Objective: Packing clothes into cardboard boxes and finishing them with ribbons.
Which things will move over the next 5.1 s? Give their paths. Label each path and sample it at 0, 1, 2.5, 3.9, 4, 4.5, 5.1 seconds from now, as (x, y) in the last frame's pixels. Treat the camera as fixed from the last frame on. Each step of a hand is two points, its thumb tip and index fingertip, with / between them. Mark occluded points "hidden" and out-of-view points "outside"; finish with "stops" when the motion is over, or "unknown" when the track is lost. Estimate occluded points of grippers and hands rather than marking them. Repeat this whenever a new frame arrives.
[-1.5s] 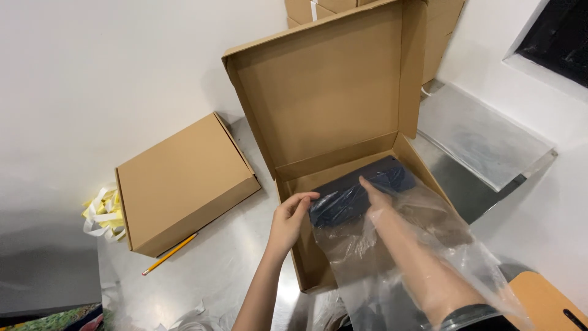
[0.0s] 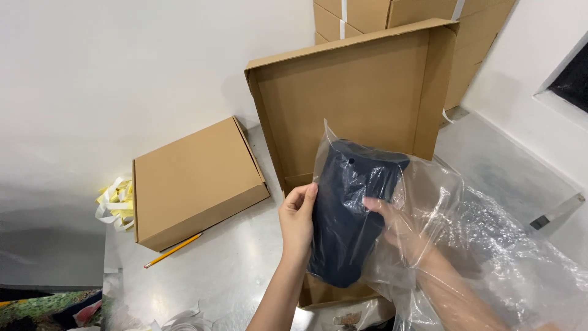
navy track pants with white stripes: (352, 213) (349, 208) (478, 180) outside outside outside outside
clear plastic bag: (432, 234) (391, 211) (327, 211) (322, 232) stops
left hand: (315, 185)/(320, 185) (246, 197)/(252, 200) (221, 201)/(224, 203) (335, 261)/(324, 243) (363, 287)/(354, 268) outside outside
right hand: (363, 203)/(365, 196) (358, 202)/(363, 179) (485, 154)/(506, 143) outside outside outside outside

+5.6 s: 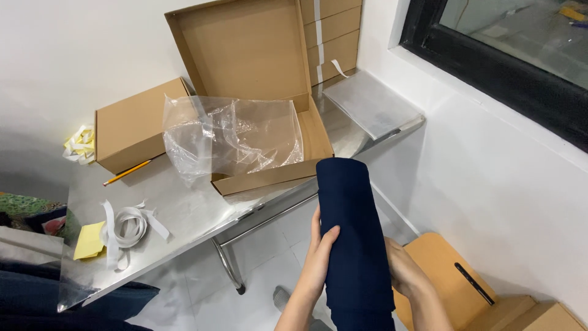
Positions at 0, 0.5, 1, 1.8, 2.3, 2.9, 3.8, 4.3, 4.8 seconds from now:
navy track pants with white stripes: (355, 244) (361, 235) (364, 240) (367, 259) (362, 257) (371, 243) (356, 248) (353, 250) (347, 250)
left hand: (335, 226)/(323, 202) (359, 223)/(346, 200) (366, 234)/(341, 206) (362, 230)/(341, 207) (352, 224)/(339, 199) (362, 227)/(355, 203) (359, 233)/(343, 216) (364, 237)/(341, 206) (351, 237)/(334, 220)
right hand: (372, 235)/(378, 251) (378, 220)/(366, 216) (382, 220)/(369, 218) (375, 221)/(362, 222) (373, 227)/(366, 228) (386, 223)/(382, 225) (371, 225)/(355, 223) (367, 226)/(365, 208) (364, 226)/(358, 207)

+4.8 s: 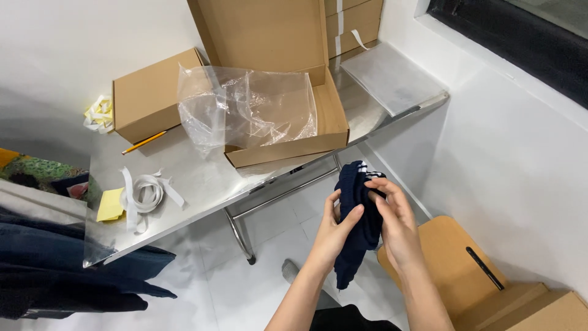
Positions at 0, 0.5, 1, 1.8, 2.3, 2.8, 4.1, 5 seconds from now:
navy track pants with white stripes: (358, 221) (342, 220) (285, 255) (21, 327) outside outside outside (102, 304)
green plastic hanger: hidden hidden outside outside outside outside (62, 262) (101, 174)
left hand: (364, 208)/(347, 193) (331, 207)/(332, 202) (267, 236)/(266, 241) outside/(39, 330) outside outside (71, 320)/(60, 322) (80, 287)/(70, 283)
right hand: (378, 198)/(373, 179) (390, 193)/(385, 175) (274, 214)/(269, 205) (13, 316)/(18, 311) outside outside (142, 290)/(138, 296) (158, 146)/(153, 154)

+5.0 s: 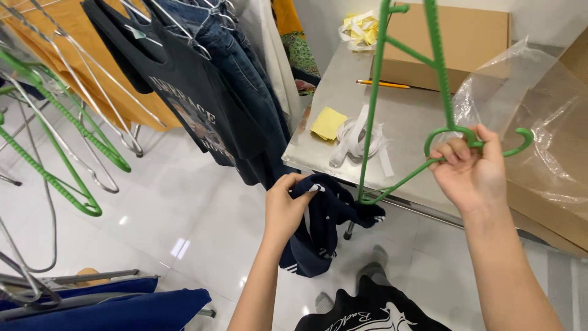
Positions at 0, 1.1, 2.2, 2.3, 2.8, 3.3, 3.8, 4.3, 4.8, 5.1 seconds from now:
navy track pants with white stripes: (322, 221) (297, 218) (253, 234) (259, 233) (285, 241) (279, 248) (255, 264) (204, 303) (189, 217) (177, 123)
green plastic hanger: (413, 115) (384, 176) (318, 179) (314, 182) (309, 186) (310, 181) (290, 192) (264, 187) (188, 112) outside
left hand: (314, 191)/(312, 183) (276, 192)/(277, 182) (220, 189)/(231, 189) (227, 188)/(237, 188) (232, 195)/(238, 187) (237, 199)/(237, 181) (265, 214)/(252, 185) (223, 193)/(220, 189) (209, 183)/(194, 162) (193, 193)/(187, 176)
right hand: (481, 125)/(471, 130) (430, 149)/(444, 169) (324, 156)/(335, 167) (319, 163)/(330, 174) (308, 157)/(315, 165) (314, 147)/(320, 156) (287, 164)/(291, 166) (342, 211)/(328, 202) (259, 141)/(245, 133) (169, 51)/(155, 34)

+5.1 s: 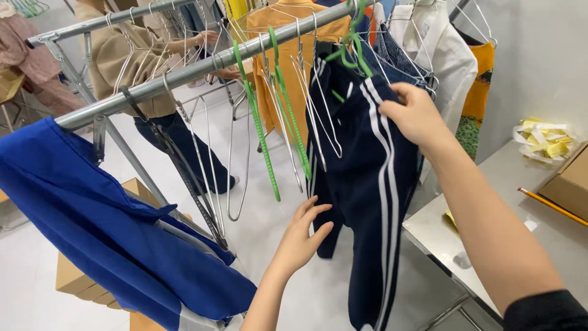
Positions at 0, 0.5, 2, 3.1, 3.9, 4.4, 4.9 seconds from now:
navy track pants with white stripes: (366, 170) (340, 139) hidden hidden hidden hidden hidden
green plastic hanger: (351, 57) (334, 53) hidden hidden hidden hidden hidden
left hand: (330, 224)/(330, 206) (353, 233)/(356, 219) outside outside outside outside outside
right hand: (378, 110)/(373, 93) (356, 142)/(361, 117) outside outside outside outside outside

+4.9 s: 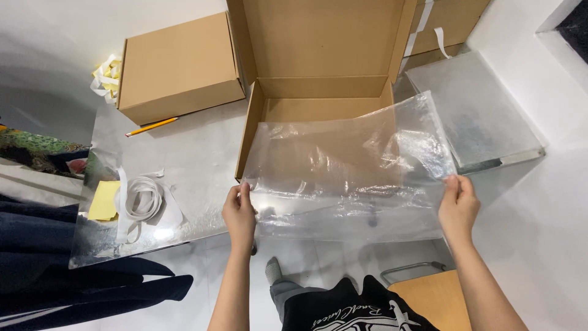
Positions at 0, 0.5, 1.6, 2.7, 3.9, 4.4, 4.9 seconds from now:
clear plastic bag: (347, 175) (345, 188) (346, 184) (303, 155) (305, 137) (297, 155) (298, 159)
left hand: (244, 186)/(252, 191) (244, 212)/(247, 211) (241, 187)/(243, 183) (184, 131)/(193, 131) (279, 50)/(280, 50) (233, 138)/(236, 137) (234, 140)/(237, 144)
right hand: (453, 179)/(447, 180) (445, 181)/(437, 178) (442, 154)/(436, 156) (406, 95)/(397, 104) (397, 144)/(392, 147) (382, 142)/(381, 135) (328, 212)/(331, 213)

